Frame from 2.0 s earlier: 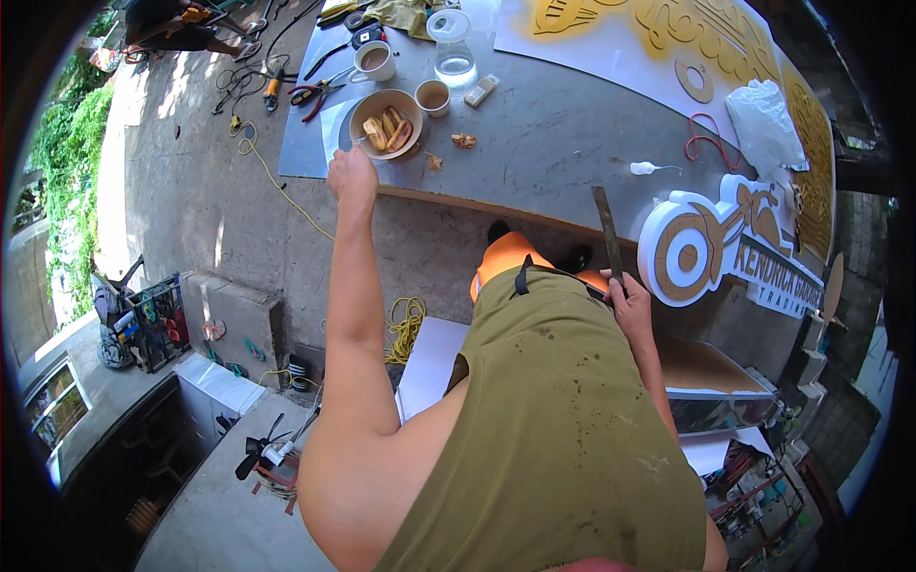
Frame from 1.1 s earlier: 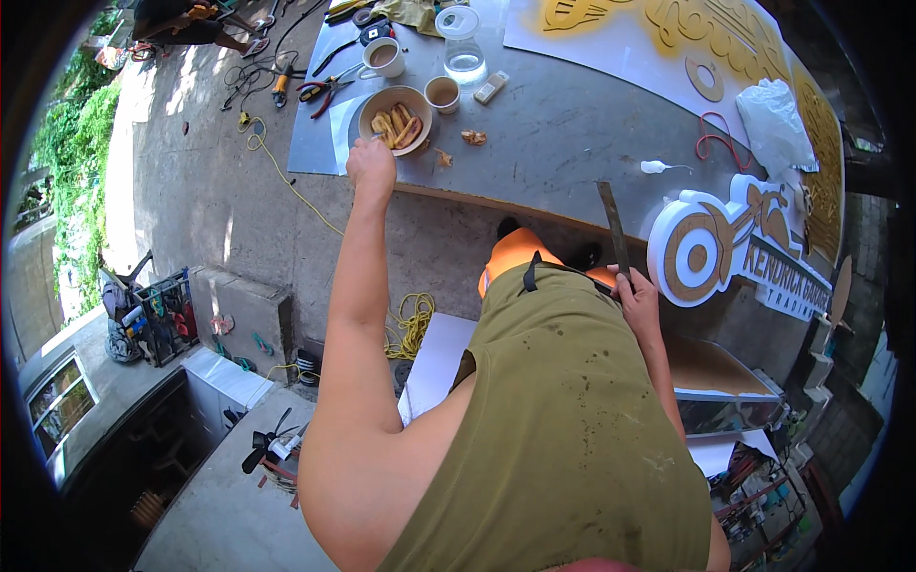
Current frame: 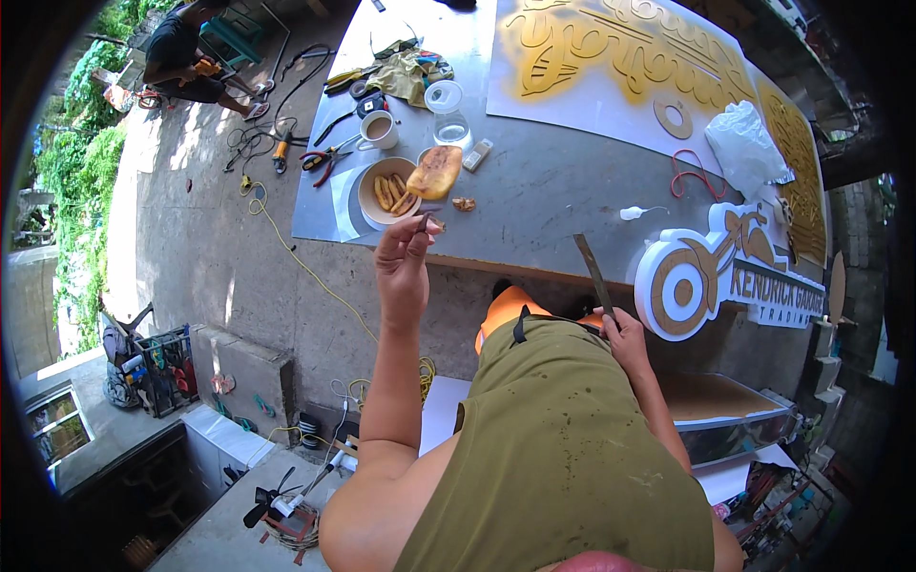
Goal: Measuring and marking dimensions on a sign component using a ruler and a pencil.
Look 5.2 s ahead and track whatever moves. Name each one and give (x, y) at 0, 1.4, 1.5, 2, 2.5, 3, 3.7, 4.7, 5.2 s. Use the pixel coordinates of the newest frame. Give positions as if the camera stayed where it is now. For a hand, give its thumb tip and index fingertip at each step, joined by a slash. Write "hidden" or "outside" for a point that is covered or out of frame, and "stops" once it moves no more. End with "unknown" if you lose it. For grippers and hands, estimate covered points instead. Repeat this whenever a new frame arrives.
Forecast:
metal fork: (425, 219) (705, 445) (692, 405) (721, 433) (746, 458) (766, 481) (545, 278) (384, 214) (384, 214)
fried banana slice: (435, 172) (731, 425) (723, 374) (725, 418) (766, 447) (754, 495) (522, 204) (386, 192) (386, 192)
metal try square: (595, 279) (623, 270) (626, 264) (633, 260) (645, 284) (641, 287) (631, 290) (635, 310) (622, 297)
left hand: (421, 237)/(418, 219) (651, 396)/(671, 409) (648, 373)/(667, 370) (706, 409)/(722, 397) (727, 444)/(728, 436) (717, 473)/(720, 484) (539, 308)/(553, 304) (450, 270)/(429, 257) (453, 278)/(453, 270)
right hand: (606, 317)/(598, 312) (638, 325)/(631, 321) (643, 325)/(636, 320) (649, 323)/(641, 318) (654, 320)/(646, 315) (651, 323)/(643, 320) (638, 328)/(630, 324) (633, 350)/(626, 343) (637, 339)/(627, 330)

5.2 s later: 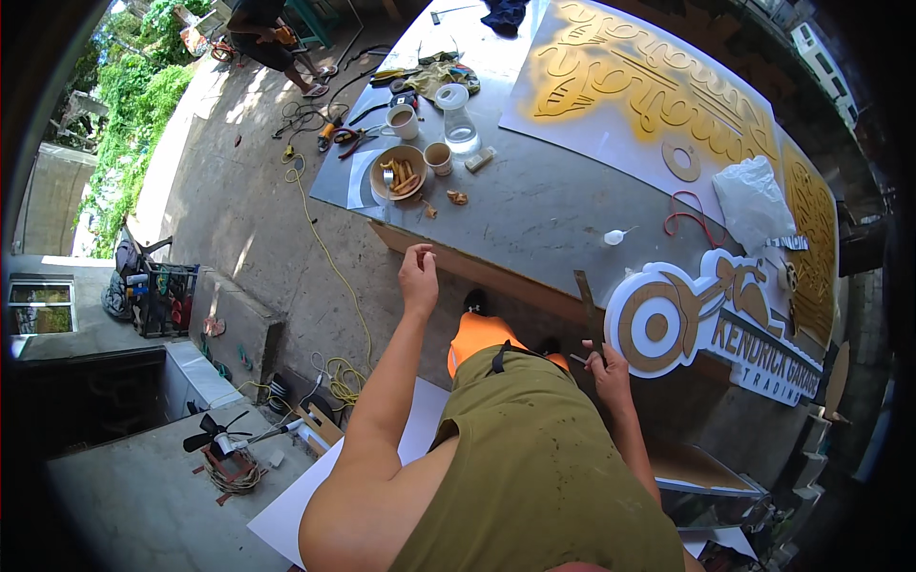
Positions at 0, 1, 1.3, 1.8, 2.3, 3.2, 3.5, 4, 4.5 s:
metal try square: (588, 310) (560, 377) (549, 382) (547, 376) (543, 379) (592, 356) (616, 343) (646, 368) (635, 350)
yellow pencil: hidden hidden hidden (413, 129) (402, 113) (556, 332) (613, 392) (635, 416) (630, 402)
left hand: (429, 252)/(431, 247) (404, 133)/(403, 126) (407, 129)/(405, 125) (407, 131)/(405, 130) (387, 116)/(388, 116) (527, 330)/(532, 330) (584, 388)/(585, 386) (605, 407)/(606, 404) (597, 384)/(595, 379)
right hand: (596, 356)/(587, 345) (539, 411)/(537, 405) (531, 414)/(528, 410) (528, 410)/(526, 405) (526, 411)/(525, 405) (534, 342)/(528, 341) (567, 386)/(560, 378) (625, 413)/(626, 402) (614, 392)/(614, 386)

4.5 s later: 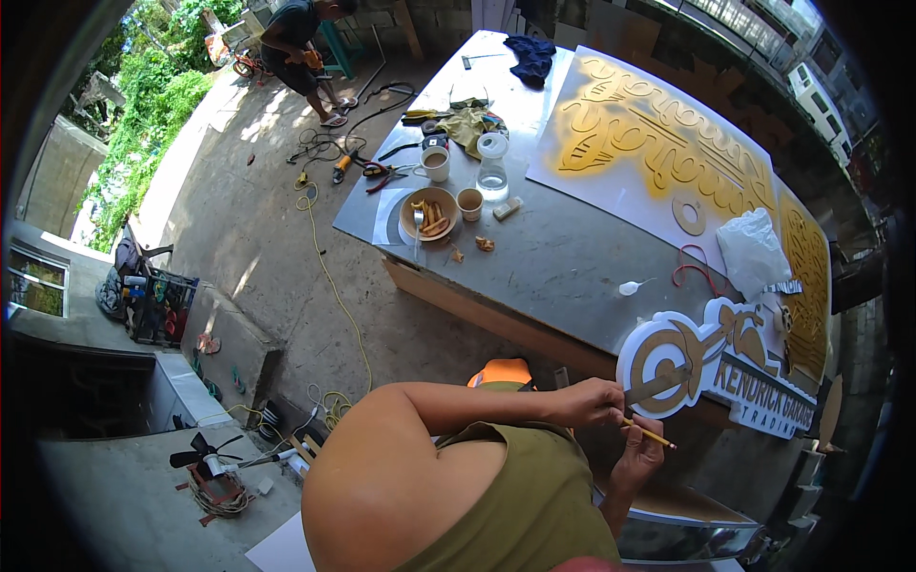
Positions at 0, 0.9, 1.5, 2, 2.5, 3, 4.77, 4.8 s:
metal try square: (653, 388) (680, 381) (730, 404) (736, 409) (726, 399) (761, 421) (801, 488) (802, 485)
yellow pencil: (650, 433) (707, 444) (736, 448) (736, 460) (726, 470) (726, 468) hidden hidden
left hand: (618, 419)/(615, 415) (660, 419)/(656, 412) (708, 445)/(704, 440) (710, 447)/(706, 443) (706, 430)/(714, 435) (741, 452)/(746, 455) (802, 492)/(807, 496) (803, 491)/(807, 493)

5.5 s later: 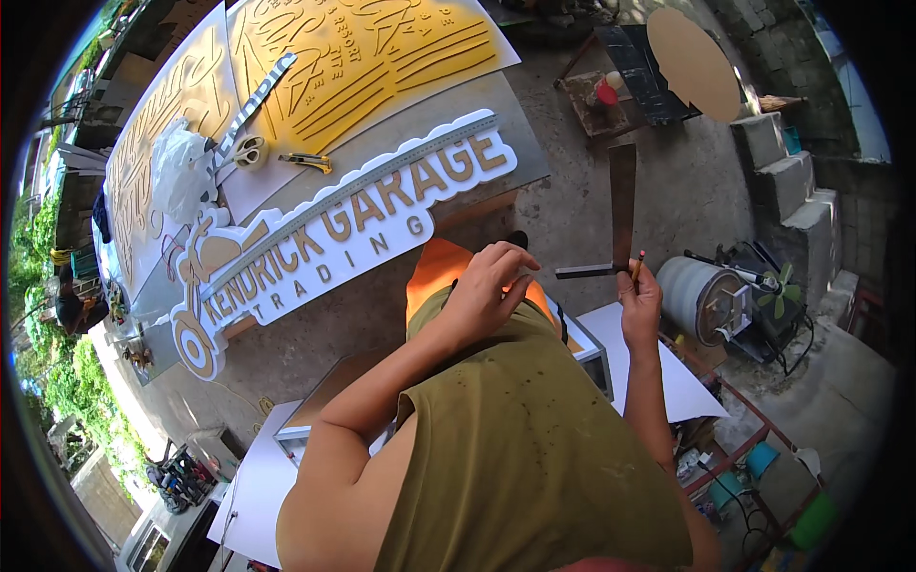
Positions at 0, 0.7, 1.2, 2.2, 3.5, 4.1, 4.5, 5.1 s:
metal try square: (623, 222) (546, 139) (597, 134) (594, 23) (489, 105) (489, 109) (483, 113) (483, 116)
yellow pencil: (637, 267) (602, 174) (627, 140) (584, 62) (490, 122) (488, 121) stops
long steel ruler: (341, 193) (341, 193) (341, 193) (341, 193) (349, 222) stops
left hand: (527, 283)/(532, 270) (578, 214)/(569, 187) (616, 185)/(615, 172) (565, 131)/(556, 123) (501, 140)/(491, 135) stops
right hand: (618, 274)/(615, 267) (594, 186)/(588, 183) (627, 149)/(619, 148) (583, 68)/(580, 67) (488, 113)/(483, 113) (490, 112)/(485, 113) (489, 110)/(481, 111) (485, 105)/(480, 109)

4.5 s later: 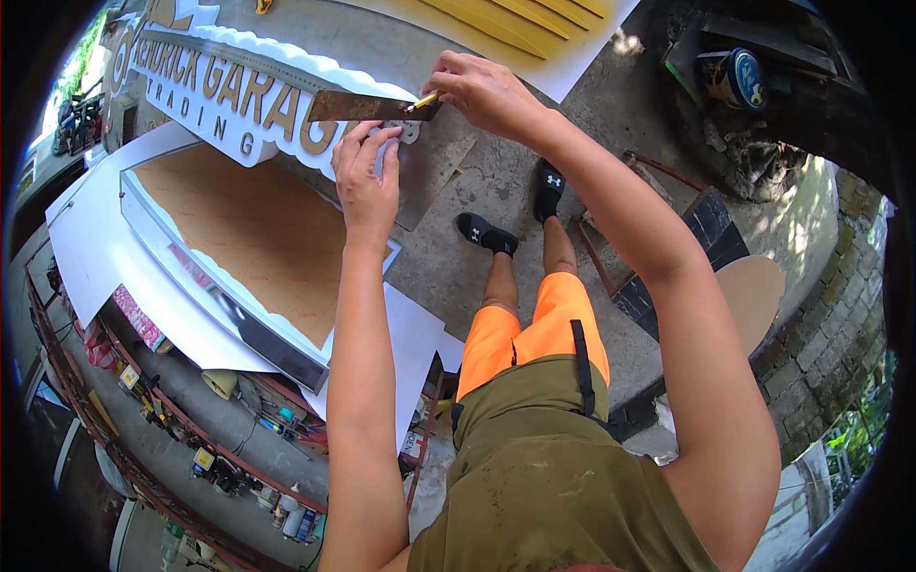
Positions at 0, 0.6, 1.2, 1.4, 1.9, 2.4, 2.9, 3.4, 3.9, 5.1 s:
yellow pencil: (424, 102) (433, 99) (433, 97) (435, 97) (443, 84) (542, 174) (470, 179) (437, 149) stops
right hand: (445, 97)/(429, 90) (451, 88)/(440, 85) (454, 88)/(446, 84) (451, 89)/(444, 83) (452, 95)/(440, 73) (519, 163)/(506, 155) (462, 170)/(466, 166) (431, 143)/(434, 138) stops

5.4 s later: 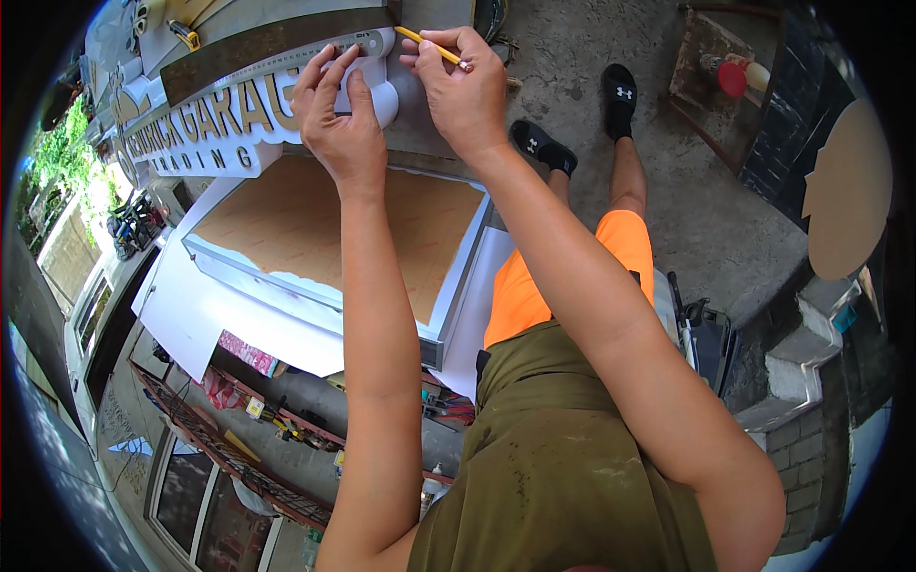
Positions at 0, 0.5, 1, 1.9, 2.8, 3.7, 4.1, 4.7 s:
metal try square: (276, 39) (276, 39) (276, 39) (276, 39) (312, 192) hidden hidden hidden
yellow pencil: (432, 47) (430, 47) (457, 52) (666, 153) (360, 212) (260, 72) (259, 46) (270, 34)
long steel ruler: (236, 77) (239, 76) (241, 75) (207, 73) (207, 73) (196, 86) (201, 77) (208, 77)
right hand: (419, 44)/(420, 40) (417, 44)/(419, 40) (445, 45)/(443, 41) (661, 145)/(660, 148) (368, 227)/(369, 212) (273, 83)/(270, 75) (267, 64)/(262, 48) (278, 54)/(270, 33)

